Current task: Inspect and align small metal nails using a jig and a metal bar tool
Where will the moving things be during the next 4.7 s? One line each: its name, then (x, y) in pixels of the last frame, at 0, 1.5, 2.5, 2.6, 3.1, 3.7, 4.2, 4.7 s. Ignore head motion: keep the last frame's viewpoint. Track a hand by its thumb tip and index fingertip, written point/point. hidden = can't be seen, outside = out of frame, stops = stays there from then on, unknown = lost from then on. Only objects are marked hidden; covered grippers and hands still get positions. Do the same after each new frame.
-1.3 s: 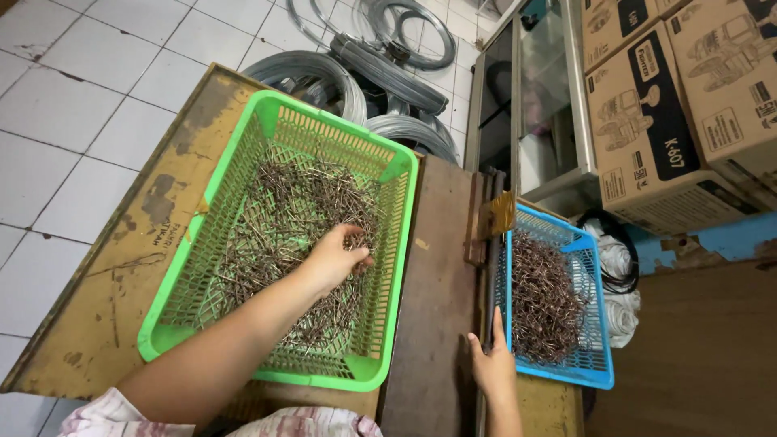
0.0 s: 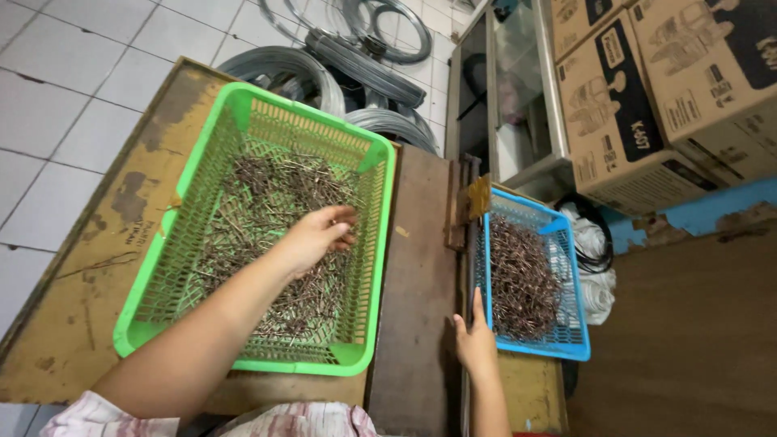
long metal lever bar: (469, 310) (487, 309) (477, 299) (476, 299) (474, 298) (466, 305) (458, 306) (458, 304)
small copper-colored nail: hidden (439, 220) (458, 216) (458, 217) (460, 215) (472, 213) stops
left hand: (347, 228)/(356, 210) (411, 219)/(415, 215) (438, 220)/(444, 215) (438, 220)/(443, 215) (441, 217)/(446, 212) (511, 300)/(520, 269) (501, 307)/(512, 280) (502, 312)/(515, 284)
right hand: (457, 317)/(479, 287) (475, 332)/(492, 289) (465, 325)/(480, 287) (464, 326)/(479, 286) (463, 324)/(479, 288) (451, 325)/(468, 315) (445, 327)/(467, 310) (445, 333)/(458, 320)

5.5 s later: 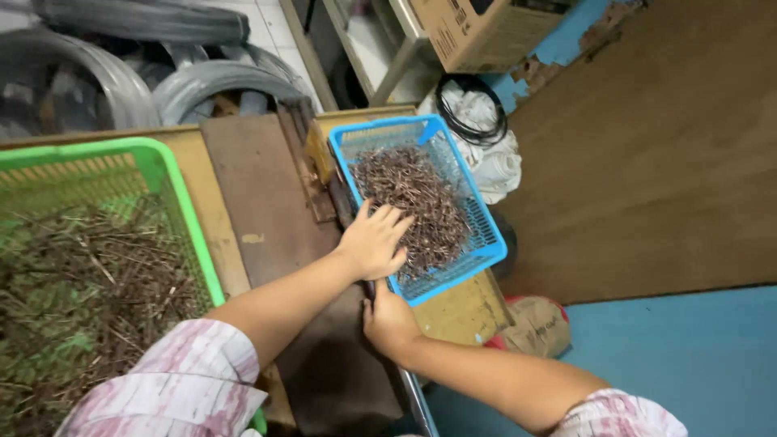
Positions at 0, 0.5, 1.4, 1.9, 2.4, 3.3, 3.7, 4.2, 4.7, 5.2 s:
long metal lever bar: (367, 267) (367, 266) (370, 280) (367, 276) (370, 270) (402, 262) (379, 275) (369, 274) stops
small copper-colored nail: (316, 183) (316, 183) (310, 185) (311, 181) (311, 180) (321, 202) (323, 203) (342, 198) (329, 222) hidden
left hand: (407, 251)/(412, 217) (409, 248)/(410, 218) (303, 180)/(297, 173) (309, 178)/(305, 172) (309, 174)/(307, 171) (315, 193)/(315, 190) (309, 210)/(307, 199) (322, 209)/(322, 200) (295, 224)/(298, 211) (349, 235)/(294, 130)
right hand: (367, 303)/(374, 281) (369, 298)/(376, 275) (363, 310)/(372, 260) (364, 304)/(368, 256) (369, 309)/(372, 252) (392, 285)/(390, 225) (370, 308)/(376, 250) (357, 309)/(369, 254) (356, 306)/(368, 253) (357, 301)/(371, 250)

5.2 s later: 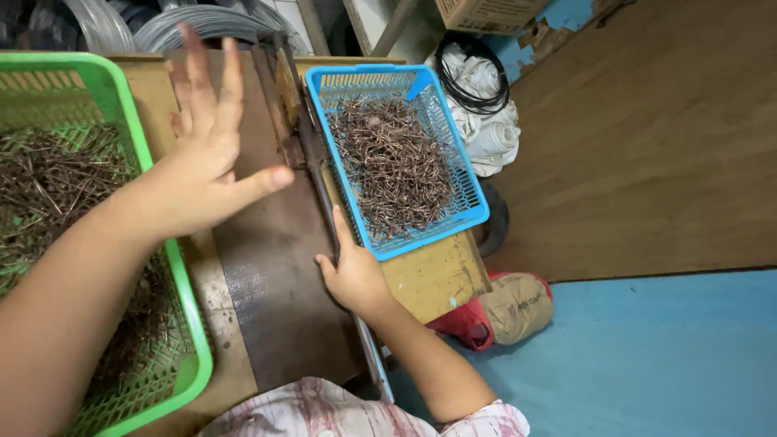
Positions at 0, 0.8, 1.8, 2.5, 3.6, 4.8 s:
left hand: (297, 177)/(228, 45) (121, 233)/outside (125, 251)/(58, 223) (43, 236)/outside (73, 211)/(89, 191) (43, 207)/(55, 177)
right hand: (320, 259)/(339, 206) (328, 260)/(342, 207) (331, 251)/(341, 200) stops

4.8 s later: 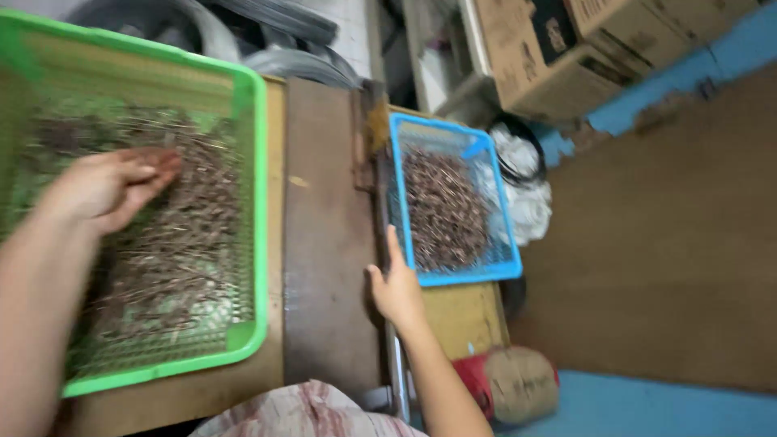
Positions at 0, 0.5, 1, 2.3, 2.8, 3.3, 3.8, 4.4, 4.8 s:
small copper-colored nail: hidden hidden (330, 147) (348, 149) (358, 151) (360, 151) (360, 151) (363, 149) (366, 147)
left hand: (153, 172)/(168, 152) (219, 170)/(212, 154) (298, 153)/(307, 152) (332, 146)/(339, 141) (346, 152)/(351, 144) (349, 150)/(354, 145) (349, 151)/(353, 145) (374, 157)/(387, 138) (439, 237)/(446, 208)
right hand: (372, 269)/(393, 225) (372, 274)/(389, 228) (387, 267)/(403, 217) (381, 267)/(398, 223) (383, 267)/(398, 223) (382, 269)/(397, 224) (381, 268)/(394, 224) (373, 270)/(390, 248) (375, 270)/(389, 264)

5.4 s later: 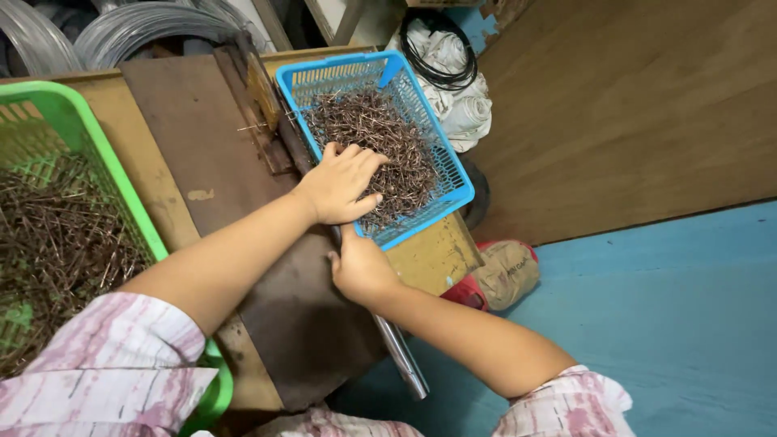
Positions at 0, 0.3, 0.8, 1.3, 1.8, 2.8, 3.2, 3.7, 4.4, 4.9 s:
small copper-colored nail: (253, 127) (253, 127) (253, 127) (253, 127) (258, 134) (266, 143) (278, 167) (308, 160) hidden hidden
left hand: (381, 202)/(384, 164) (378, 202)/(383, 163) (379, 208)/(387, 172) (381, 210)/(385, 174) (248, 128)/(233, 87) (250, 146)/(253, 138) (264, 187)/(260, 181) (302, 186)/(293, 175) (309, 188)/(254, 84) (281, 225)/(216, 148)
right hand: (327, 253)/(343, 235) (331, 250)/(341, 235) (338, 253)/(345, 245) (335, 253)/(343, 243) (328, 258)/(328, 207) (337, 253)/(329, 181) (340, 256)/(337, 192) (332, 254)/(336, 205) stops

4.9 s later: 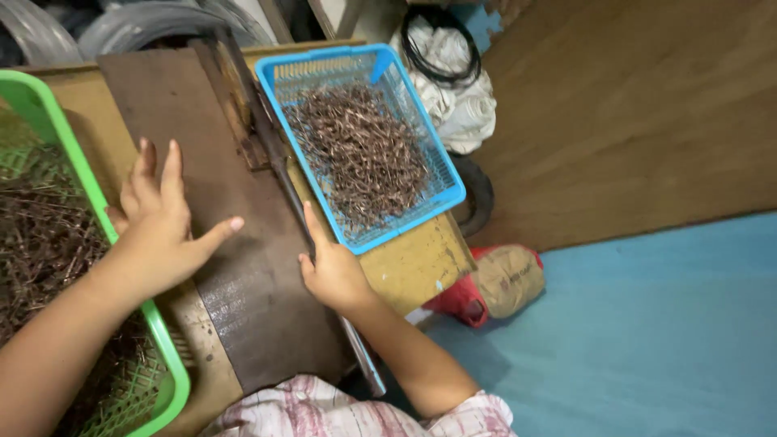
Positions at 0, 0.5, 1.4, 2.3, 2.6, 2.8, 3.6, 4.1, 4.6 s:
left hand: (241, 224)/(173, 143) (92, 232)/outside (141, 267)/(77, 218) (47, 229)/(32, 238) (64, 218)/(27, 195) (64, 212)/(41, 193) (68, 219)/outside (57, 201)/(36, 189) (57, 202)/(59, 203)
right hand: (302, 257)/(309, 203) (307, 258)/(306, 200) (314, 241)/(313, 186) (313, 246)/(309, 190) stops

